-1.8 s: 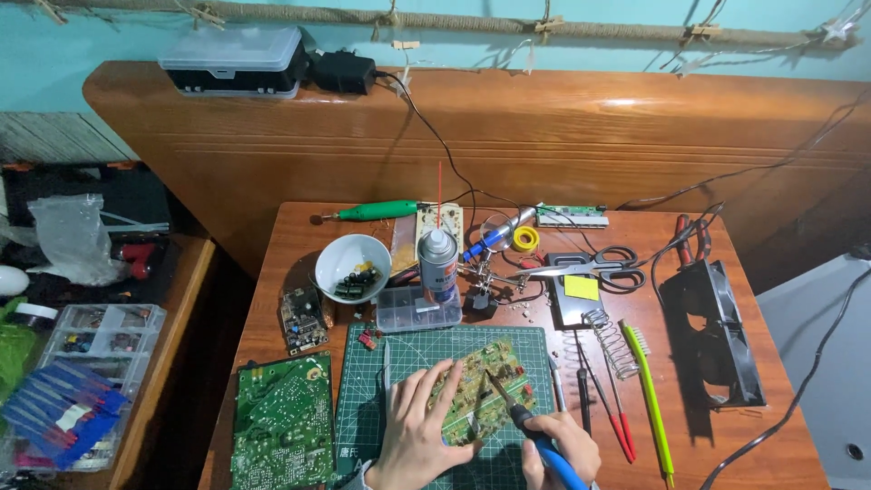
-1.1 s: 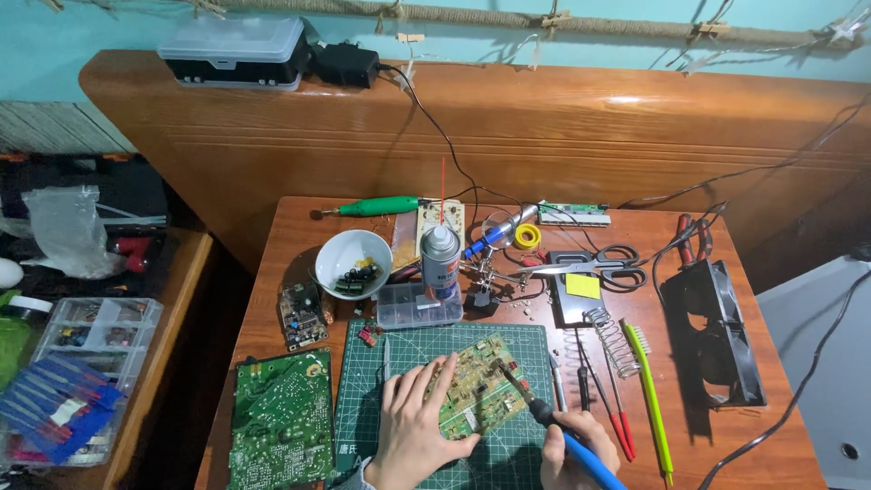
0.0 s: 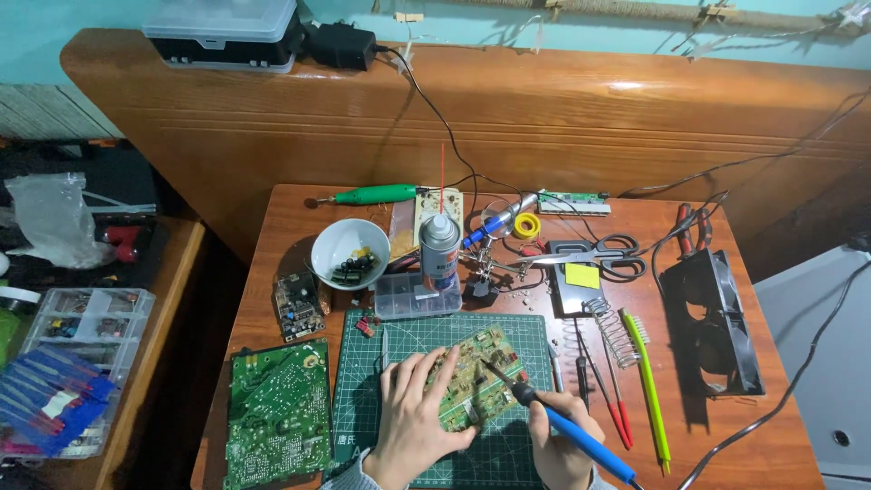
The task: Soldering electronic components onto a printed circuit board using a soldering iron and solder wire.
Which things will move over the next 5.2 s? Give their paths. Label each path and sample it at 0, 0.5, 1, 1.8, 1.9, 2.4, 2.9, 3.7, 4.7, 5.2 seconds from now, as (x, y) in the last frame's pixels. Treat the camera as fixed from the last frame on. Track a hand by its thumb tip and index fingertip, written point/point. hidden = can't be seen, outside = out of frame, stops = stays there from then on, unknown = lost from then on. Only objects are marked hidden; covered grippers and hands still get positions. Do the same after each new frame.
blue-handled soldering iron: (540, 407) (586, 434) (591, 432) (568, 427) (567, 428) (566, 430) (564, 428) (602, 433) (620, 432) (617, 432)
yellow-green circuit board: (471, 380) (438, 359) (476, 408) (469, 396) stops
black curved tweezers: hidden hidden hidden hidden (376, 388) (386, 388) (391, 387) (472, 392) (513, 374) (516, 375)
thin grey flat stick: (385, 350) (385, 350) (385, 350) (385, 350) (385, 350) (392, 362) (403, 367) (410, 373) stops
left hand: (476, 430)/(453, 347) (454, 405)/(413, 339) (473, 461)/(462, 373) (404, 406)/(401, 370) (398, 398)/(392, 362) (389, 385)/(384, 349) (394, 386)/(390, 354) (478, 398)/(480, 367) (513, 378)/(507, 384) (512, 380)/(511, 382)
right hand: (538, 403)/(539, 396) (605, 457)/(602, 433) (604, 446)/(599, 420) (580, 439)/(579, 420) (577, 438)/(576, 421) (573, 439)/(572, 420) (573, 433)/(571, 417) (617, 445)/(610, 422) (635, 444)/(627, 422) (632, 445)/(623, 422)

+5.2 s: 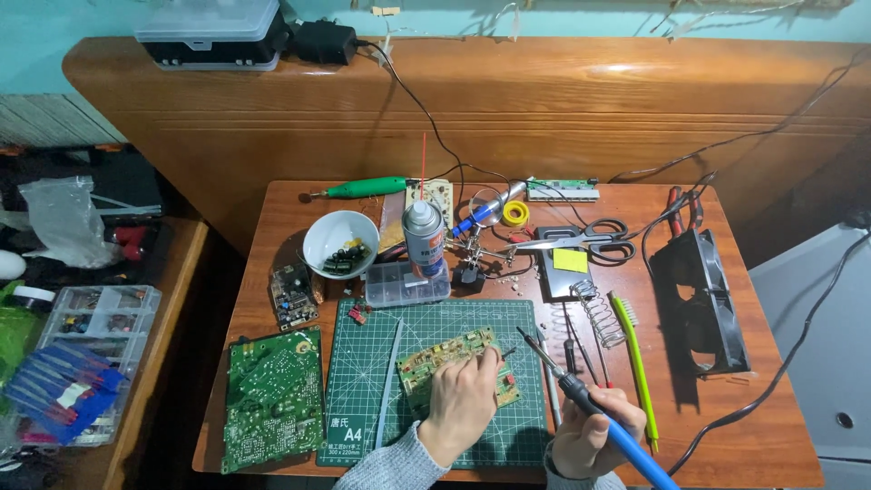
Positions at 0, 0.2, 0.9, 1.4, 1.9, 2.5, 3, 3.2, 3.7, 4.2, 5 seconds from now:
blue-handled soldering iron: (589, 406) (587, 404) (584, 406) (563, 390) (536, 390) (539, 395) (530, 397) (526, 399) stops
black curved tweezers: (498, 357) (488, 355) (497, 357) (444, 357) stops
left hand: (494, 362)/(494, 364) (485, 361)/(483, 366) (488, 361)/(496, 356) (439, 363)/(437, 370) (439, 368)/(439, 364) stops
right hand: (602, 417)/(597, 396) (600, 416)/(592, 395) (596, 415)/(588, 394) (572, 394)/(567, 381) (541, 389)/(538, 379) (545, 393)/(543, 382) (529, 393)/(527, 386) (523, 394)/(523, 386) stops

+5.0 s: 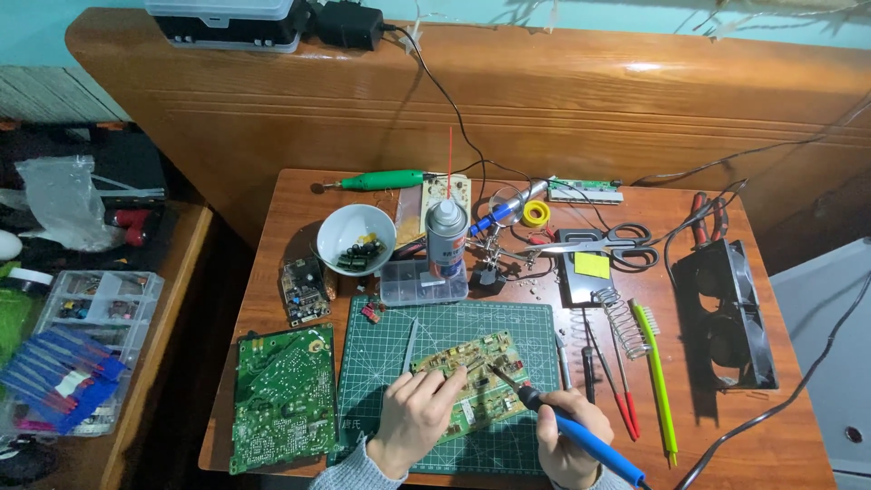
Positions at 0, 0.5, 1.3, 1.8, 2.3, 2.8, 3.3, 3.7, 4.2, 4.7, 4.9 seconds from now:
blue-handled soldering iron: (547, 410) (540, 407) (534, 387) (536, 391) stops
right hand: (544, 405)/(543, 400) (535, 403)/(536, 394) (527, 373)/(530, 380) (532, 376)/(531, 383) (528, 381)/(530, 383) (533, 383)/(533, 385) stops

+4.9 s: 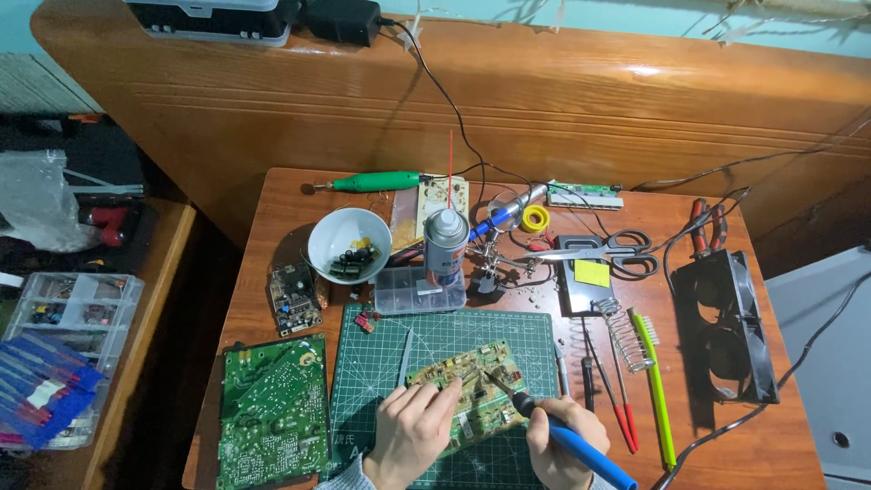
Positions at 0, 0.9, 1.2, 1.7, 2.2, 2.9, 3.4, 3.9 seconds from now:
blue-handled soldering iron: (542, 418) (541, 418) (542, 419) (546, 420) (547, 421) (565, 423) (564, 395) (534, 395)
black curved tweezers: (460, 382) (464, 383) (464, 384) (461, 382) (459, 380) (460, 385) (464, 401) (468, 404)
right hand: (537, 408)/(537, 402) (535, 410)/(535, 406) (537, 410)/(538, 406) (541, 411)/(539, 410) (542, 413)/(542, 409) (561, 418)/(563, 406) (535, 403)/(542, 392) (510, 406)/(514, 395)

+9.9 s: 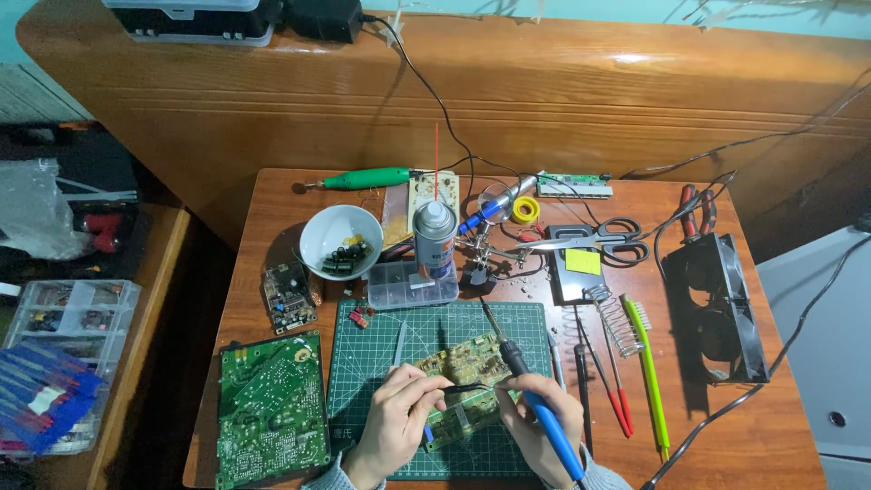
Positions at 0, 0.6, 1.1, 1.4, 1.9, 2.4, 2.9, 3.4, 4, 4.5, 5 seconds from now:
blue-handled soldering iron: (525, 381) (524, 381) (523, 383) (522, 383) (536, 390) (541, 397) (545, 382) (518, 390) (517, 390) (515, 388) (523, 385)
black curved tweezers: (455, 389) (454, 390) (453, 390) (452, 389) (440, 377) (442, 373) (446, 384) (449, 391) stops
left hand: (438, 390)/(450, 380) (437, 389)/(451, 384) (436, 388)/(449, 383) (435, 388)/(449, 385) (426, 382)/(436, 375) (429, 381)/(434, 373) (429, 385)/(440, 378) (429, 388)/(442, 384) stops
right hand: (498, 396)/(506, 385) (497, 396)/(505, 386) (495, 397)/(504, 386) (494, 398)/(503, 387) (519, 395)/(517, 395) (556, 403)/(541, 387) (543, 399)/(537, 376) (497, 403)/(504, 381) (494, 407)/(507, 384) (493, 407)/(507, 381) (528, 390)/(509, 382)

